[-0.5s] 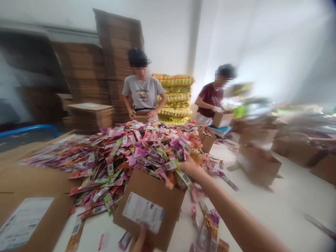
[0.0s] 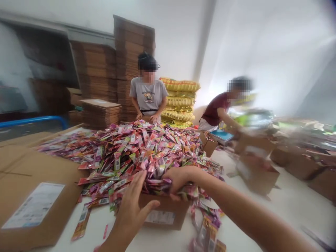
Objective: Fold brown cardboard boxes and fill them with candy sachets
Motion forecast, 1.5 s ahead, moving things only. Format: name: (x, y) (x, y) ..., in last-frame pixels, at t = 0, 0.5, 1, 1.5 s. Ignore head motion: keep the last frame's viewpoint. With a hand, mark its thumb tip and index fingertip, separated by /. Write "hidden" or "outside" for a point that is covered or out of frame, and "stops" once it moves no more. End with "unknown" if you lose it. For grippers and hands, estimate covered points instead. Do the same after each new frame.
small brown cardboard box with white label: (160, 206) (163, 206) (163, 202) (165, 200)
handful of colorful candy sachets: (156, 181) (154, 199) (163, 198) (163, 198)
left hand: (153, 197)/(143, 173) (149, 193)/(141, 179) (146, 194)/(143, 180) (151, 187)/(148, 177)
right hand: (174, 194)/(166, 186) (158, 210)/(159, 207) (184, 171)/(184, 158) outside/(181, 234)

